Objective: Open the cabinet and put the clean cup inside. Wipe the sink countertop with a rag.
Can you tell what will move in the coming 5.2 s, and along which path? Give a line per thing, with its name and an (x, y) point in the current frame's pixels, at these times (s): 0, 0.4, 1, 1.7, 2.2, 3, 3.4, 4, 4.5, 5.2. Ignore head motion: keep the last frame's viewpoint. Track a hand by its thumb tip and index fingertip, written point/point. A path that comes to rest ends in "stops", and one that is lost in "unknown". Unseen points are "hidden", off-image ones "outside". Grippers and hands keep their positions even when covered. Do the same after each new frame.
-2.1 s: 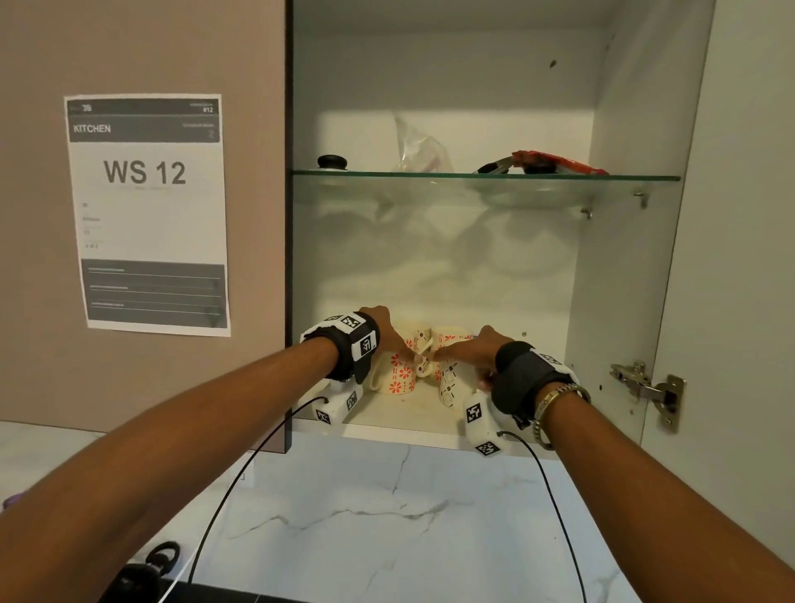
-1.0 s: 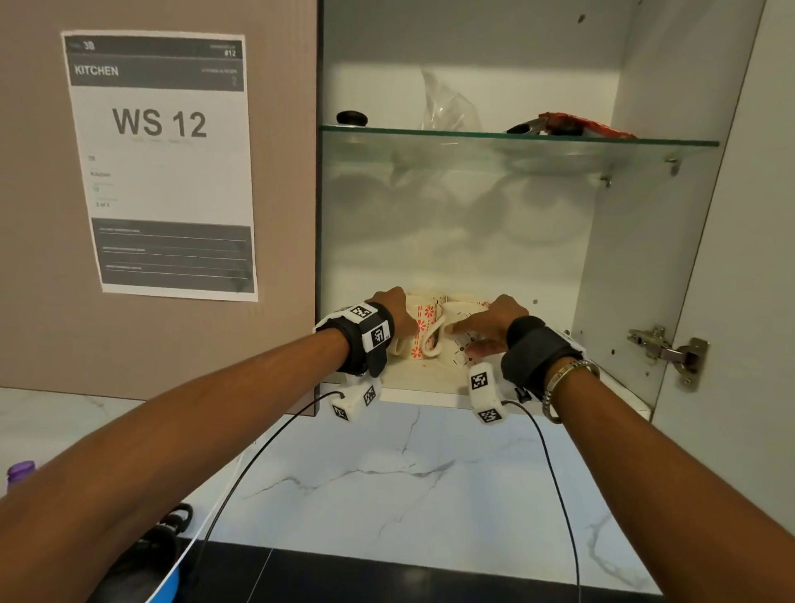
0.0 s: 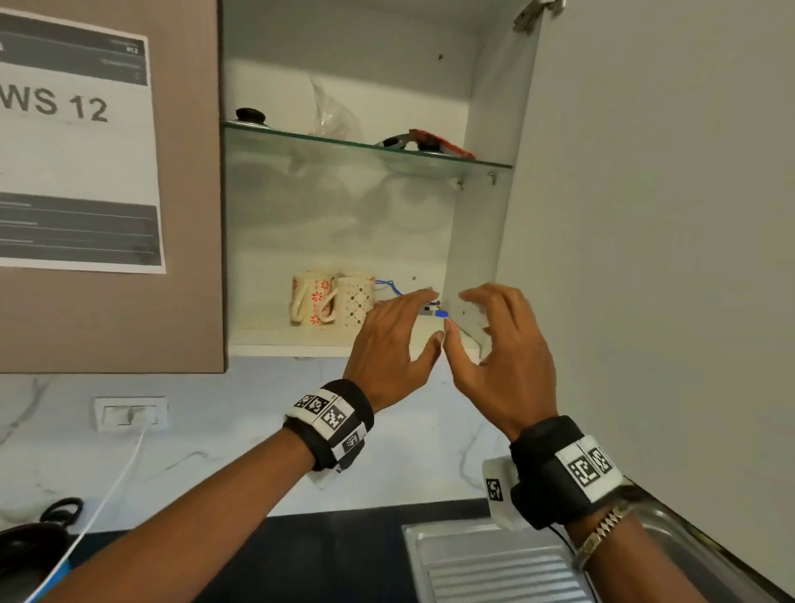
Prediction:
brown cabinet door with white inner face: (658, 249) (658, 249) (596, 234) (390, 187) (397, 198) (411, 339) stops
yellow rag: hidden outside outside outside outside outside outside outside outside (757, 591)
left hand: (435, 337)/(429, 295) (714, 409)/(693, 333) outside/(720, 339) (238, 343)/(212, 282) (260, 328)/(247, 289) (460, 442)/(451, 399) outside/(620, 582) outside outside (766, 600)/(754, 585)
right hand: (448, 325)/(461, 297) outside outside (336, 391)/(357, 321) (322, 373)/(336, 312) (477, 476)/(471, 426) outside/(628, 585) outside outside (780, 587)/(777, 590)

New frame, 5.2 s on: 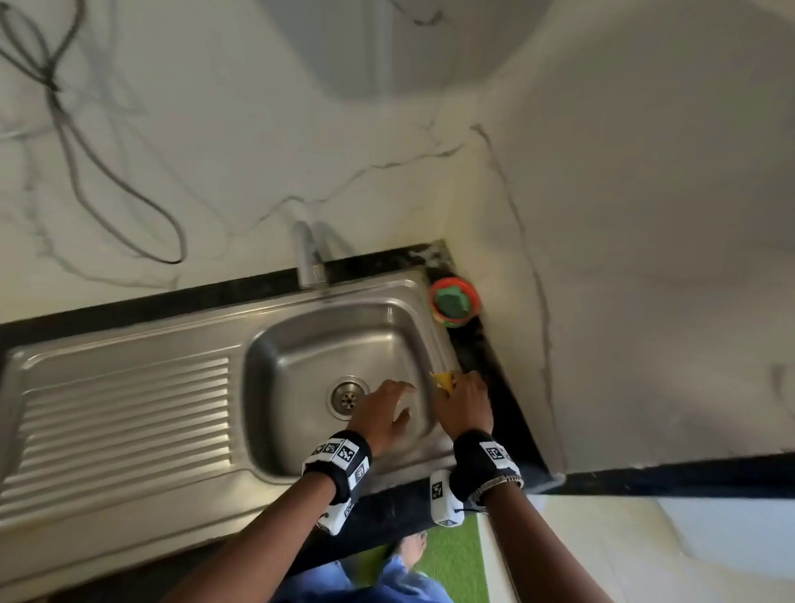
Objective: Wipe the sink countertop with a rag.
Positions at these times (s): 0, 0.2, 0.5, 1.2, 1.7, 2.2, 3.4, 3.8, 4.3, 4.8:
yellow rag: (445, 383) (359, 394) (233, 421) (44, 370) (234, 345) (44, 385) (35, 439) (187, 406) (71, 439) (138, 445)
left hand: (411, 414)/(418, 393) (343, 415)/(349, 395) (197, 444)/(202, 417) (78, 482)/(33, 446) (89, 482)/(49, 446) (77, 484)/(48, 451) (44, 513)/(32, 488) (42, 519)/(33, 495) (33, 525)/(19, 504) (13, 556)/(13, 541)
right hand: (447, 395)/(451, 392) (361, 387)/(355, 392) (227, 422)/(207, 416) (58, 374)/(28, 374) (245, 350)/(208, 347) (58, 387)/(37, 386) (44, 449)/(12, 447) (184, 418)/(155, 417) (48, 442)/(47, 438) (135, 468)/(93, 471)

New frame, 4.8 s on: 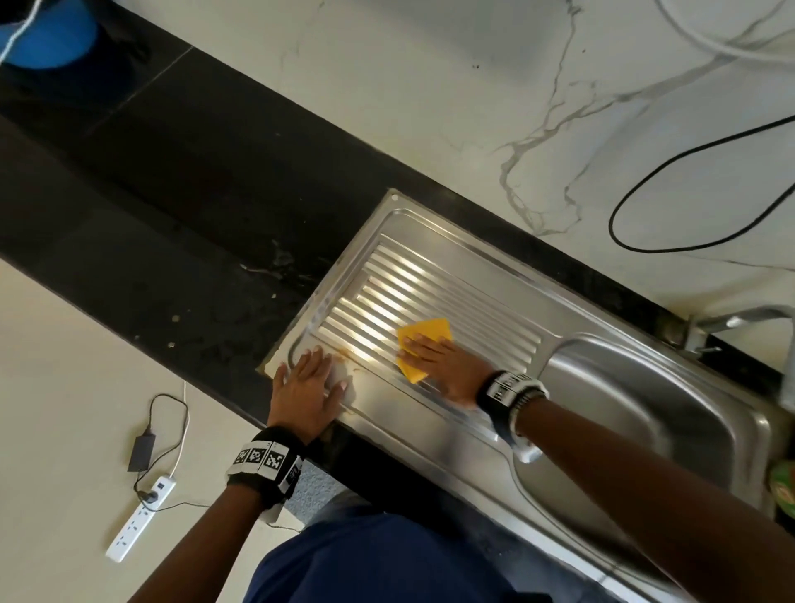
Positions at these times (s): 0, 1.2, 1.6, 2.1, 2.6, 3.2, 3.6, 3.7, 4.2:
yellow rag: (424, 347) (414, 393) (503, 446) (307, 391) (480, 482) (350, 380) (515, 487) (573, 540) outside
left hand: (342, 381)/(328, 356) (317, 403)/(295, 372) (308, 396)/(288, 366) (252, 410)/(237, 378) (301, 410)/(288, 377) (310, 412)/(295, 383) (403, 448)/(399, 408) (465, 468)/(463, 430) outside/(705, 592)
right hand: (430, 377)/(399, 349) (416, 423)/(394, 393) (502, 441)/(506, 437) (318, 419)/(293, 399) (505, 500)/(475, 501) (359, 418)/(332, 384) (520, 516)/(493, 491) (583, 541)/(565, 529) outside

